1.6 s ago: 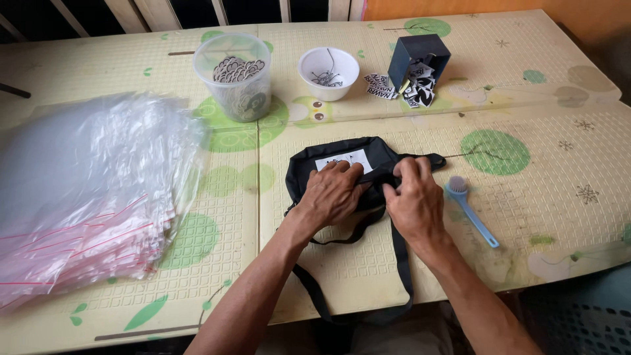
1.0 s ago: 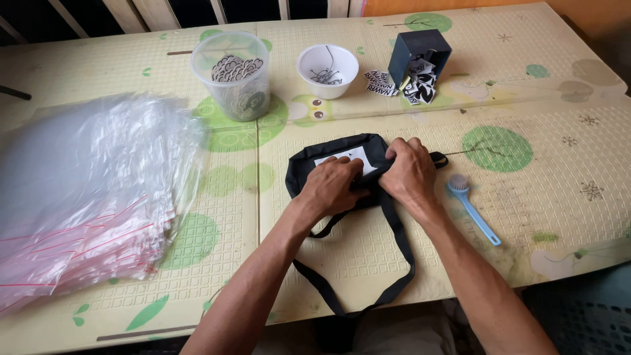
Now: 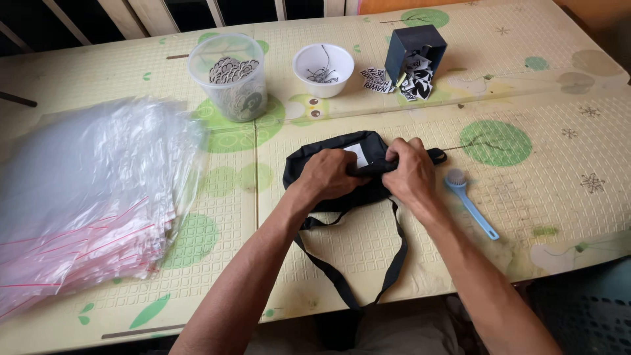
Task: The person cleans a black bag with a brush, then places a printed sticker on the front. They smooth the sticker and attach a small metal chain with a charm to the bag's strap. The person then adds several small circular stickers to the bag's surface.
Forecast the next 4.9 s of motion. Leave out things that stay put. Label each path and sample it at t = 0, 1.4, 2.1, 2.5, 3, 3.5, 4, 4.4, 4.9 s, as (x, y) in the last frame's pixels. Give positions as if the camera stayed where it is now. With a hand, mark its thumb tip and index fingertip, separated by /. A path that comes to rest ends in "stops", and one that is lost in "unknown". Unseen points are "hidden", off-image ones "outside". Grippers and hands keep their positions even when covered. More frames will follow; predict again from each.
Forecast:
left hand: (366, 181)/(350, 175) (362, 176)/(366, 170) (364, 176)/(362, 167) (362, 168)/(366, 162) (365, 175)/(367, 166) (364, 177)/(363, 166) (314, 194)/(316, 187) (298, 206)/(298, 191) (284, 215)/(291, 210)
right hand: (389, 172)/(391, 160) (388, 171)/(395, 156) (394, 169)/(402, 149) (388, 178)/(398, 156) (395, 167)/(401, 156) (393, 174)/(400, 157) (381, 192)/(391, 165) (355, 212)/(353, 213) (380, 192)/(385, 188)

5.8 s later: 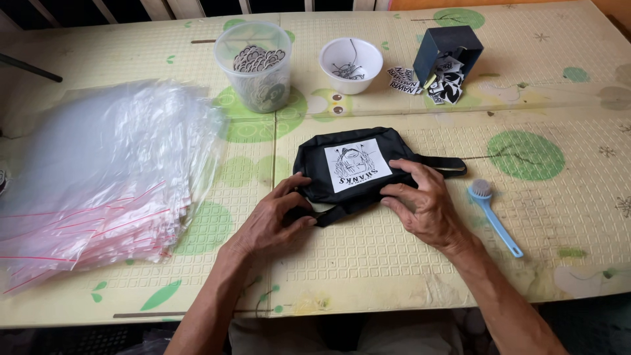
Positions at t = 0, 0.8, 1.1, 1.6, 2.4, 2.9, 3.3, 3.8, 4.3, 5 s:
black pouch bag with white printed label: (356, 168) (357, 168) (357, 167) (358, 169) (358, 170) (348, 155) (347, 156) (348, 157) (347, 158) (355, 160)
left hand: (313, 221)/(312, 210) (310, 223)/(303, 210) (305, 213)/(306, 205) (310, 218)/(311, 206) (284, 199)/(301, 182) (287, 197)/(303, 183) (303, 187)/(310, 188) (313, 197)/(312, 197) (317, 189)/(312, 193) (348, 192)/(344, 185)
right hand: (383, 197)/(383, 192) (401, 177)/(400, 183) (407, 175)/(403, 180) (400, 179)/(405, 186) (305, 206)/(310, 202) (309, 196)/(315, 182) (313, 200)/(319, 191) (325, 207)/(330, 199) (331, 210)/(337, 205) (375, 202)/(385, 200)

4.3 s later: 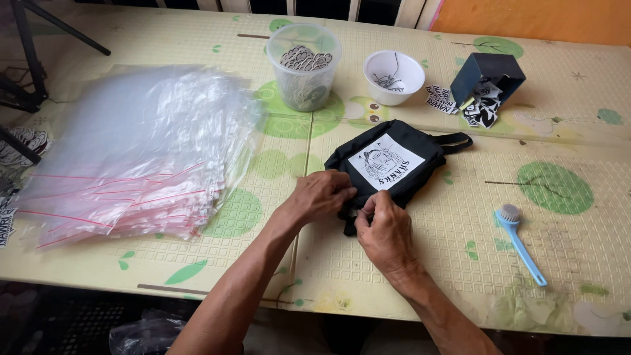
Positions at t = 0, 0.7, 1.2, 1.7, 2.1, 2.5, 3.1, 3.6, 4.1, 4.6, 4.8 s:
black pouch bag with white printed label: (385, 166) (394, 169) (395, 175) (385, 171) stops
left hand: (352, 191)/(346, 195) (384, 199)/(381, 192) (383, 213)/(385, 209) (403, 204)/(402, 199) (402, 193)/(396, 188) (401, 194)/(396, 191) (399, 197)/(398, 196) (400, 197)/(396, 197) stops
right hand: (361, 214)/(369, 210) (407, 212)/(418, 211) (443, 193)/(458, 188) (426, 207)/(438, 207) (439, 197)/(444, 201) (433, 192)/(436, 188) (435, 195)/(446, 191) (431, 189)/(444, 183) (439, 198)/(448, 191) (437, 197)/(441, 190) (418, 201)/(430, 201)

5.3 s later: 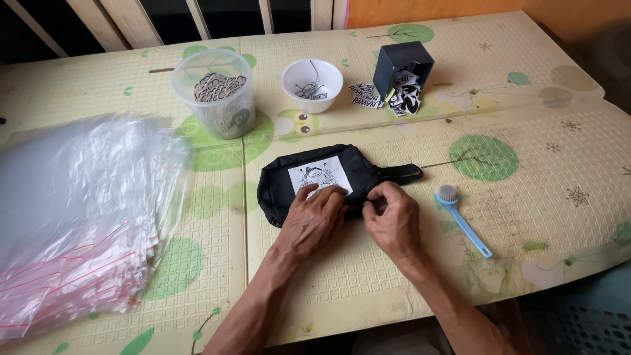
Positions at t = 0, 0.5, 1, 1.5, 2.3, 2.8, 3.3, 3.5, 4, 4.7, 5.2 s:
black pouch bag with white printed label: (319, 183) (322, 182) (318, 181) (320, 181) (318, 181) (315, 180) (316, 180) (312, 179) (305, 181) (299, 186) (298, 186)
left hand: (345, 208)/(339, 207) (351, 215)/(343, 214) (345, 212)/(341, 210) (343, 207)/(345, 206) (346, 199)/(342, 198) (345, 205)/(348, 202) (345, 207)/(349, 201) (340, 205)/(343, 202) (331, 204)/(332, 207) (341, 210)/(346, 201) (340, 201)/(341, 193)
right hand: (368, 203)/(371, 200) (369, 191)/(376, 168) (368, 192)/(371, 173) (372, 196)/(377, 177) (359, 200)/(361, 201) (359, 202)/(361, 197) (360, 204)/(362, 204) (356, 200)/(356, 201) (364, 196)/(371, 199) (358, 188)/(353, 187) (350, 188)/(348, 186)

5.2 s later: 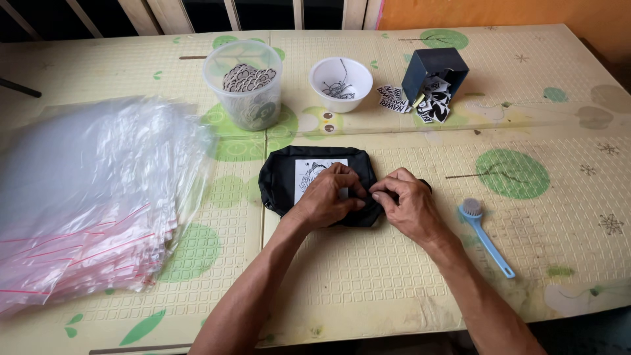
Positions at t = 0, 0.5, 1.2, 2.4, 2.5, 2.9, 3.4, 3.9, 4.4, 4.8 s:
thin tag string with small metal pin: hidden hidden (344, 79) (343, 139) (342, 146) (340, 145) (334, 153) (335, 149) stops
left hand: (361, 205)/(364, 197) (361, 204)/(363, 195) (357, 201)/(361, 189) (341, 159)/(334, 127) (335, 154)/(345, 141) (336, 150)/(334, 139) (326, 144)/(320, 138) (330, 146)/(323, 138) (331, 149)/(325, 143) (338, 151)/(328, 137)
right hand: (374, 193)/(372, 190) (357, 205)/(362, 191) (342, 66)/(347, 54) (346, 120)/(345, 116) (345, 123)/(344, 119) (347, 138)/(347, 137) (342, 157)/(342, 154) (331, 158)/(338, 141) (342, 149)/(337, 151) (345, 146)/(341, 148)

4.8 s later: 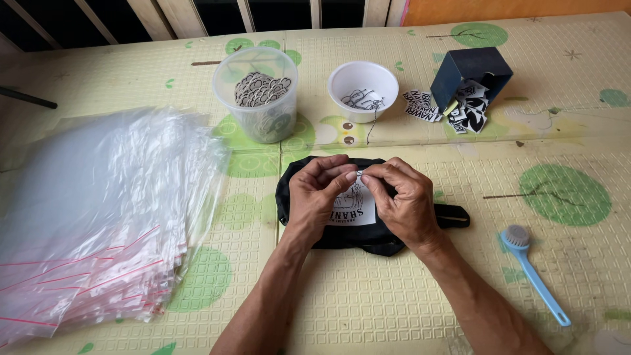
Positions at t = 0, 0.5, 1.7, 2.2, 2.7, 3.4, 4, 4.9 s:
thin tag string with small metal pin: (359, 174) (358, 179) (406, 240) (399, 233) (392, 226) (388, 226) (387, 228) (385, 232)
left hand: (357, 174)/(346, 156) (358, 173)/(348, 159) (385, 239)/(396, 245) (385, 224)/(387, 222) (383, 223)/(387, 222) (382, 224)/(387, 221) (377, 228)/(383, 223) (378, 233)/(386, 228)
right hand: (365, 171)/(361, 173) (358, 179)/(358, 171) (413, 242)/(411, 243) (407, 234)/(409, 235) (398, 225)/(399, 229) (390, 226)/(391, 228) (390, 227)/(391, 227) (388, 234)/(392, 237)

